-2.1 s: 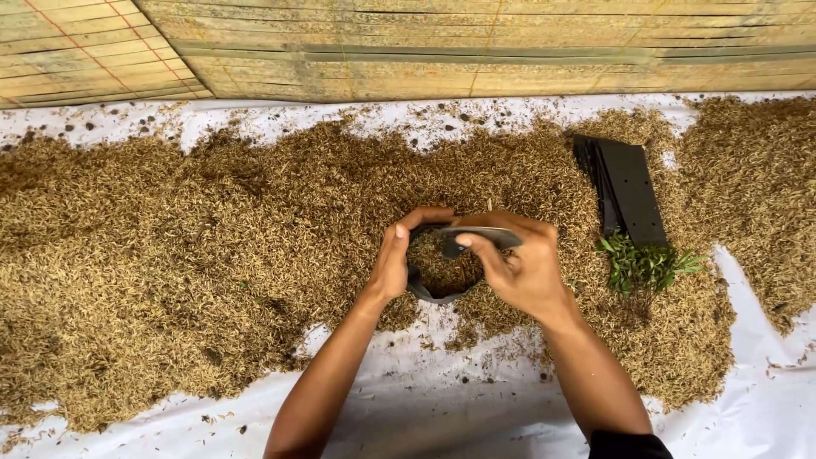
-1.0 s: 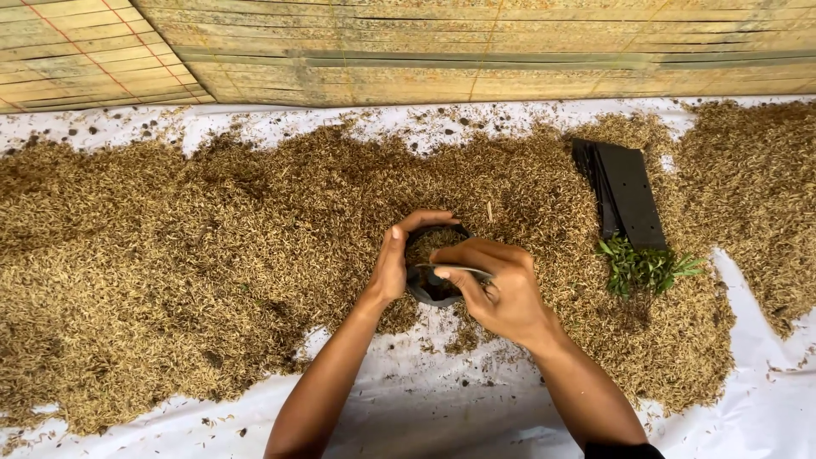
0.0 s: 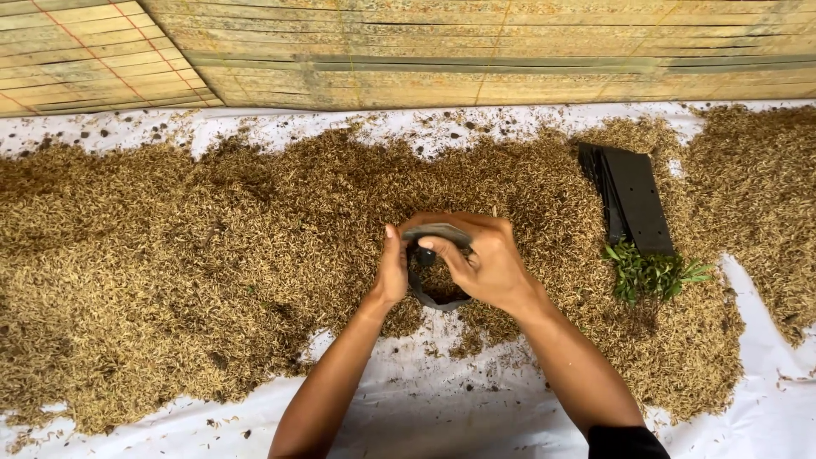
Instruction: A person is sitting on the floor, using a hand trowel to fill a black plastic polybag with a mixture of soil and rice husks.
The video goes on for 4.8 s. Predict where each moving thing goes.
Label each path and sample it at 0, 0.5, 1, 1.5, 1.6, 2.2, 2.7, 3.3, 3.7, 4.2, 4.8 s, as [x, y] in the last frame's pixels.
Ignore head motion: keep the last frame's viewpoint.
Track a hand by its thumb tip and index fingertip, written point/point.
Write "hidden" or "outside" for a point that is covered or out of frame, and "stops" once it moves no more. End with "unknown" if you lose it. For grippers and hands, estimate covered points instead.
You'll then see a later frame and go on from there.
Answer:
dark hand trowel: [433, 237] [450, 222] [486, 228] [462, 258] [454, 280] [491, 234] [448, 172] [459, 196] [495, 223] [488, 254] [504, 213]
left hand: [391, 222]/[453, 219] [399, 226]/[453, 212] [399, 227]/[466, 221] [398, 230]/[465, 221] [398, 229]/[464, 219] [383, 219]/[444, 213] [342, 221]/[393, 211] [346, 222]/[395, 211] [372, 218]/[423, 205] [398, 224]/[455, 212] [345, 226]/[395, 207]
right hand: [424, 236]/[417, 231] [441, 221]/[432, 216] [473, 227]/[464, 221] [453, 252]/[444, 251] [453, 269]/[445, 270] [459, 252]/[460, 238] [485, 195]/[473, 185] [487, 207]/[475, 201] [546, 229]/[524, 215] [544, 251]/[551, 271] [551, 220]/[541, 210]

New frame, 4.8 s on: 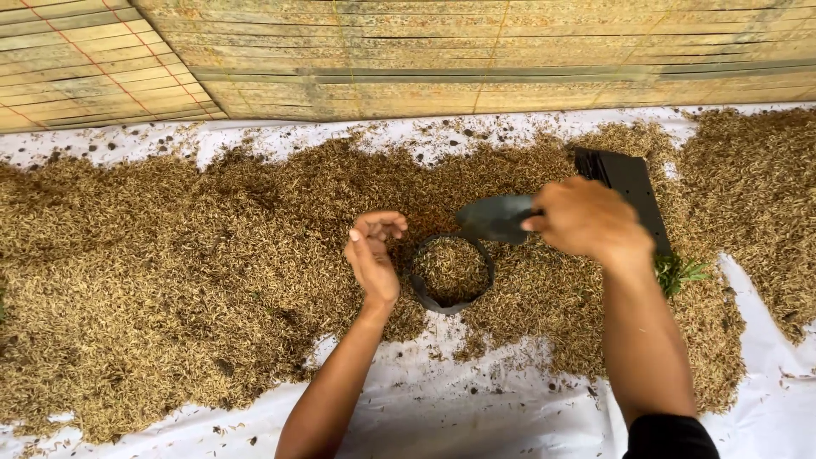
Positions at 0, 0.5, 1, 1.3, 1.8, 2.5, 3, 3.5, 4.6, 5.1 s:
dark hand trowel: [505, 218] [444, 207] [488, 216] [515, 201] [490, 247] [504, 230] [482, 226] [443, 238] [475, 280] [515, 261]
left hand: [349, 231]/[397, 213] [350, 231]/[393, 215] [366, 233]/[411, 215] [391, 236]/[451, 218] [400, 240]/[452, 206] [397, 235]/[451, 211] [399, 235]/[454, 211] [395, 233]/[451, 212] [397, 238]/[463, 218] [398, 236]/[465, 219]
right hand: [551, 225]/[541, 214] [472, 215]/[463, 211] [523, 230]/[513, 220] [501, 236]/[497, 225] [468, 254]/[465, 249] [481, 238]/[476, 228] [461, 229]/[456, 219] [430, 242]/[423, 232] [464, 285]/[460, 279] [500, 262]/[493, 257]

